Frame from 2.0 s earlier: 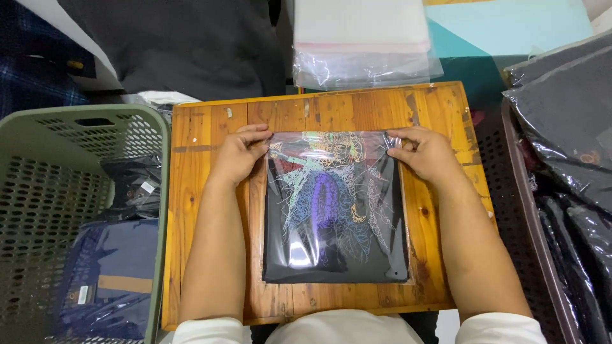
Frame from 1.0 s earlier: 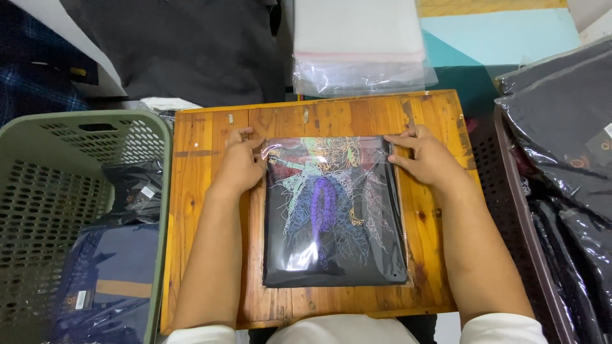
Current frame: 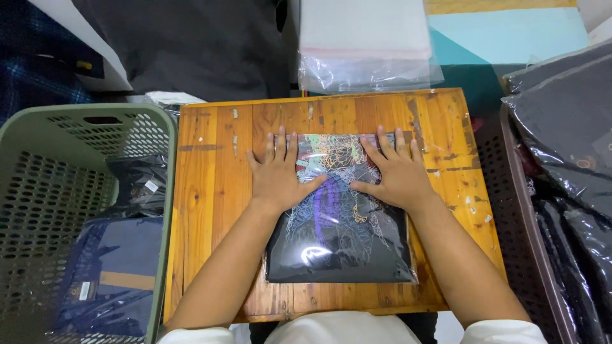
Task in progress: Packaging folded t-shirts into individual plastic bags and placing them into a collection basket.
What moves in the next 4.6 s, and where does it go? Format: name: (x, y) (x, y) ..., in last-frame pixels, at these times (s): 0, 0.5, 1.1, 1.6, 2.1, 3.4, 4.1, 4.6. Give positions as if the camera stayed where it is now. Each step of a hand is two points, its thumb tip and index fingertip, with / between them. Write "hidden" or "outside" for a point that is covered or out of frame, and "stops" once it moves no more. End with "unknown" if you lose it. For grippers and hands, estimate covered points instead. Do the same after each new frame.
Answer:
bagged black t-shirt with red and purple embroidery: (339, 208) (338, 208) (337, 208) (338, 207) (337, 207) (343, 214) (340, 216) (346, 220)
left hand: (327, 177)/(295, 135) (344, 175)/(323, 137) (299, 159)/(263, 138) (351, 173)/(334, 145) (361, 183)/(348, 152) (335, 190)/(312, 161) (280, 189)/(272, 166) (279, 218)/(280, 193)
right hand: (349, 186)/(362, 140) (335, 175)/(353, 140) (351, 159)/(366, 135) (378, 152)/(392, 126) (354, 168)/(361, 143) (335, 192)/(355, 152) (350, 205)/(363, 163) (316, 309)/(310, 246)

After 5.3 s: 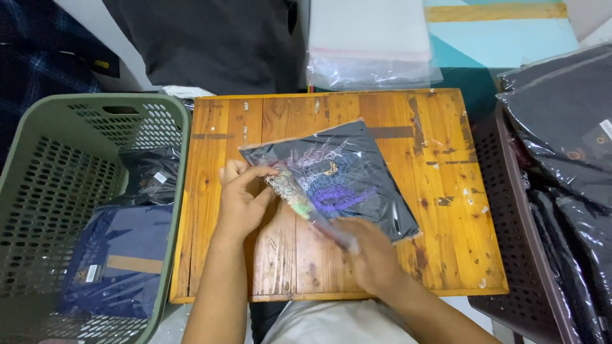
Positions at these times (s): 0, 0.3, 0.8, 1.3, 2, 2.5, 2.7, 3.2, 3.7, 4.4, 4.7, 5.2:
bagged black t-shirt with red and purple embroidery: (330, 186) (351, 184) (385, 167) (324, 187) (320, 193) (322, 195) (322, 195) (316, 203) (208, 188) (141, 167) (147, 159) (153, 164)
left hand: (272, 187)/(277, 173) (296, 170)/(256, 126) (314, 149)/(306, 145) (320, 125)/(314, 107) (259, 206)/(254, 208) (256, 206)/(254, 212) (255, 208)/(253, 196) (247, 212)/(245, 195) (115, 217)/(120, 179) (89, 176)/(93, 165) (114, 177)/(113, 168) (137, 177)/(119, 174)
right hand: (352, 243)/(328, 225) (417, 207)/(403, 194) (497, 166)/(470, 150) (387, 209)/(389, 190) (383, 175)/(394, 160) (369, 173)/(375, 165) (374, 184)/(378, 160) (380, 190)/(382, 168) (285, 175)/(288, 157) (162, 171)/(177, 165) (171, 166)/(185, 165) (179, 172)/(189, 165)

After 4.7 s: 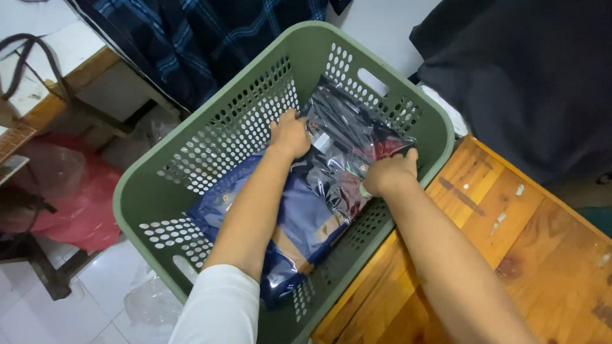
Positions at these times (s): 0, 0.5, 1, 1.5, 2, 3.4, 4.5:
bagged black t-shirt with red and purple embroidery: (350, 145) (346, 149) (335, 148) (333, 149) (340, 150) hidden hidden
left hand: (305, 134)/(307, 121) (318, 146)/(303, 128) (351, 189)/(354, 146) (368, 173)/(382, 169) (366, 191)/(355, 138) outside/(582, 335) outside
right hand: (377, 179)/(381, 181) (376, 188)/(381, 180) (407, 136)/(404, 122) (467, 240)/(464, 221) (449, 246)/(467, 212) outside outside

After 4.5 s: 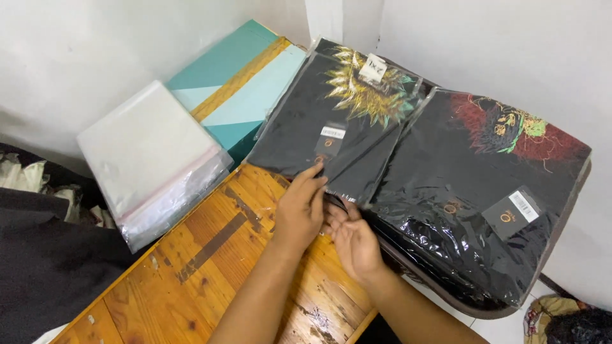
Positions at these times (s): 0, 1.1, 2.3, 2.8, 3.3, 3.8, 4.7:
bagged black t-shirt with yellow sunburst embroidery: (339, 122) (239, 306) (227, 316) (243, 310) (243, 335) (247, 335) (244, 331)
small white 2XL size label: (373, 68) (259, 257) (275, 249) (288, 242) (275, 255) (285, 264) (279, 249)
left hand: (320, 187)/(327, 180) outside outside outside outside outside outside
right hand: (346, 223)/(338, 206) (293, 235)/(300, 240) (265, 261)/(270, 244) (274, 256)/(281, 238) (263, 262)/(267, 248) (270, 238)/(267, 247) (272, 264)/(274, 242)

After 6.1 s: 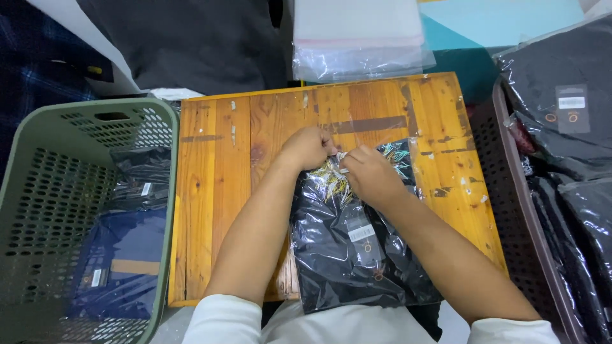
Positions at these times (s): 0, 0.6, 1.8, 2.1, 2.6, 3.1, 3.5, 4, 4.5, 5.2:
bagged black t-shirt with yellow sunburst embroidery: (358, 225) (352, 200) (344, 194) (344, 194) (351, 188) (341, 149) (337, 146) (340, 163) (330, 167) (321, 173)
small white 2XL size label: (340, 159) (408, 196) (384, 196) (376, 202) (489, 161) hidden hidden hidden hidden hidden
left hand: (334, 152)/(333, 154) (314, 125)/(314, 126) (384, 204)/(388, 164) (371, 202)/(375, 193) (365, 269)/(374, 215) (320, 192)/(331, 190) (372, 230)/(347, 173) (300, 162)/(324, 167) (249, 151)/(281, 137) (270, 149)/(255, 148)
right hand: (347, 170)/(345, 170) (394, 200)/(395, 195) (395, 203)/(394, 197) (389, 209)/(389, 199) (466, 176)/(492, 167) (419, 181)/(393, 173) (363, 189)/(377, 167) (349, 191)/(380, 158) (423, 152)/(419, 138) (375, 191)/(398, 167)

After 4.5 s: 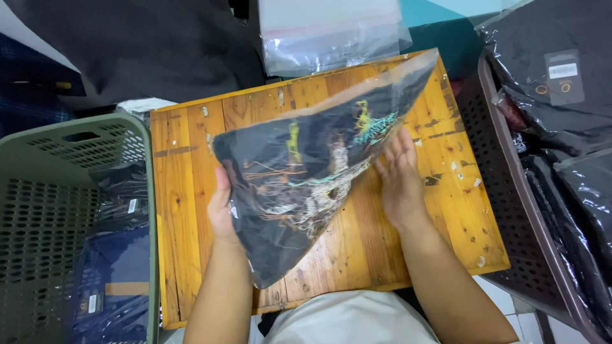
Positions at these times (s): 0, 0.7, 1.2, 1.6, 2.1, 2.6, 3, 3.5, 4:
bagged black t-shirt with yellow sunburst embroidery: (311, 172) (305, 176) (301, 174) (302, 173) (310, 178) (309, 179) (312, 178) (305, 171) (337, 199)
left hand: (219, 167)/(252, 148) (247, 158)/(232, 158) (262, 175)/(224, 138) (260, 176)/(228, 141) (257, 177)/(230, 141) (252, 176)/(233, 143) (248, 168)/(203, 136) (256, 174)/(253, 168) (286, 244)/(268, 268)
right hand: (406, 146)/(403, 128) (362, 189)/(384, 161) (372, 176)/(375, 177) (386, 171)/(388, 177) (442, 151)/(439, 164) (376, 145)/(381, 145) (424, 137)/(425, 140) (352, 187)/(360, 166) (451, 119)/(388, 112)

